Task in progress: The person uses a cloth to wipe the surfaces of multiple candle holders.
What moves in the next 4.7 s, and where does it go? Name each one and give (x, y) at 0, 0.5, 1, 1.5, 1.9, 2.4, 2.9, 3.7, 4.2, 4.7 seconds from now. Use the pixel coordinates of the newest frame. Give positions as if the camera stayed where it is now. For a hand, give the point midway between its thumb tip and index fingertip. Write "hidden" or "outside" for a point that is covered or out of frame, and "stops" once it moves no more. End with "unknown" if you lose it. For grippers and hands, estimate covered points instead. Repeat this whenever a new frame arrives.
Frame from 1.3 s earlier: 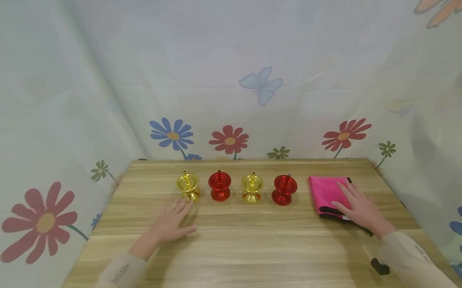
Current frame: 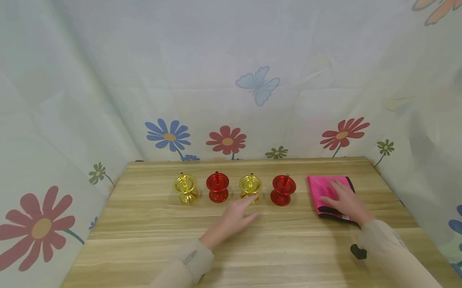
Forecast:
red candle holder: (283, 190) (283, 190) (284, 188) (284, 188) (285, 189) (289, 195) (291, 198) (289, 202) (284, 205) (282, 207)
pink cloth with black trim: (331, 197) (331, 197) (331, 197) (333, 196) (334, 196) (336, 195) (344, 195) (320, 211) (319, 217) (312, 219)
left hand: (255, 202) (271, 192) (277, 185) (277, 183) (278, 183) (286, 191) (287, 195) (285, 203) (282, 208) (283, 209)
right hand: (317, 188) (312, 185) (308, 186) (307, 187) (310, 186) (317, 185) (337, 179) (302, 191) (300, 198) (293, 209)

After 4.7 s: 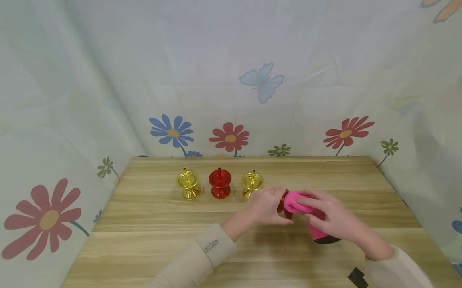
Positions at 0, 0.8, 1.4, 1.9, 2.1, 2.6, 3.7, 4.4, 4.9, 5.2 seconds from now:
red candle holder: (283, 204) (281, 207) (281, 202) (278, 203) (278, 203) (274, 207) (273, 204) stops
pink cloth with black trim: (313, 216) (308, 219) (309, 217) (310, 214) (307, 215) (307, 209) (303, 214) (302, 214) (303, 205) (302, 205)
left hand: (284, 206) (283, 208) (281, 202) (279, 205) (277, 204) (276, 207) (275, 206) (274, 206) (273, 205) (271, 202)
right hand: (294, 206) (287, 207) (286, 203) (282, 203) (282, 204) (278, 206) (277, 204) (276, 204) stops

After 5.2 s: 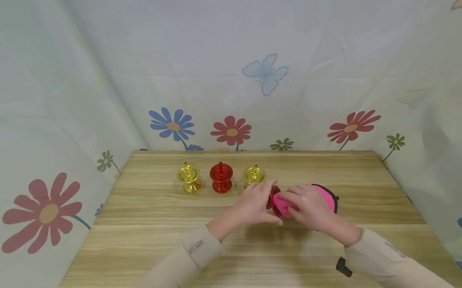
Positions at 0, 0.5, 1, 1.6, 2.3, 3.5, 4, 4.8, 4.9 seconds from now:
pink cloth with black trim: (307, 202) (307, 200) (300, 206) (303, 213) (299, 214) (305, 228) stops
right hand: (276, 200) (276, 201) (285, 196) (284, 193) (281, 193) (281, 203) (283, 197) stops

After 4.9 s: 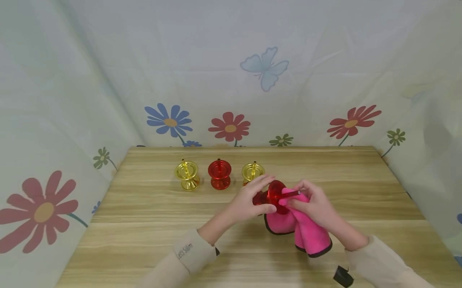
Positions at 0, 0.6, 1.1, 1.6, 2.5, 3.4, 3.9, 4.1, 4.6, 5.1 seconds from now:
red candle holder: (272, 197) (274, 197) (274, 202) (275, 198) (275, 198) (270, 209) (263, 192) (264, 188) stops
pink cloth with black trim: (303, 223) (304, 222) (308, 225) (306, 222) (307, 220) (302, 212) (297, 198) (291, 200) (279, 207) (277, 209)
left hand: (271, 190) (268, 186) (276, 198) (276, 193) (276, 195) (271, 199) (259, 180) (258, 176) stops
right hand: (283, 196) (283, 196) (280, 199) (282, 196) (282, 195) (285, 187) (296, 179) (291, 183) (276, 195) (273, 195)

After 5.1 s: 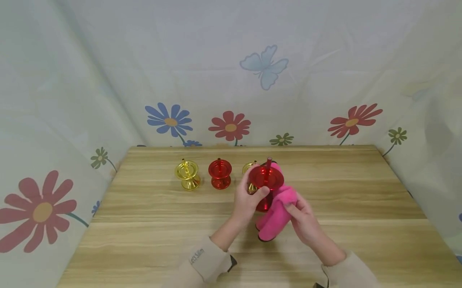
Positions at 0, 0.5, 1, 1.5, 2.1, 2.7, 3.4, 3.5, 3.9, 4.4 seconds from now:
red candle holder: (266, 185) (271, 192) (277, 195) (278, 192) (277, 187) (280, 186) (281, 192) stops
pink cloth with black trim: (279, 208) (287, 211) (293, 212) (295, 209) (294, 205) (297, 203) (302, 207) stops
left hand: (260, 173) (262, 175) (262, 174) (266, 176) (264, 174) (265, 172) (271, 182) (271, 183) (270, 186) (279, 186)
right hand: (275, 194) (283, 194) (290, 193) (290, 191) (288, 188) (292, 184) (294, 189) stops

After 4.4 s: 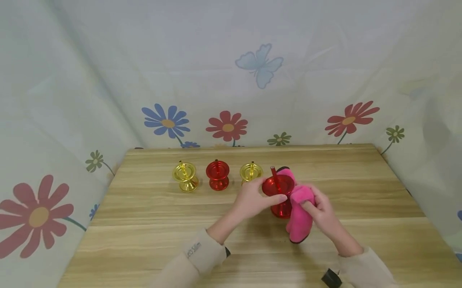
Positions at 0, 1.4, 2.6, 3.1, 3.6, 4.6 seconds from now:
red candle holder: (279, 193) (289, 182) (291, 173) stops
pink cloth with black trim: (300, 210) (328, 192) (327, 193) (328, 199) (318, 205) (308, 201)
left hand: (276, 187) (285, 177) (284, 170) (277, 182) (245, 173) (248, 176)
right hand: (290, 192) (328, 175) (329, 176) (328, 181) (313, 189) (308, 186)

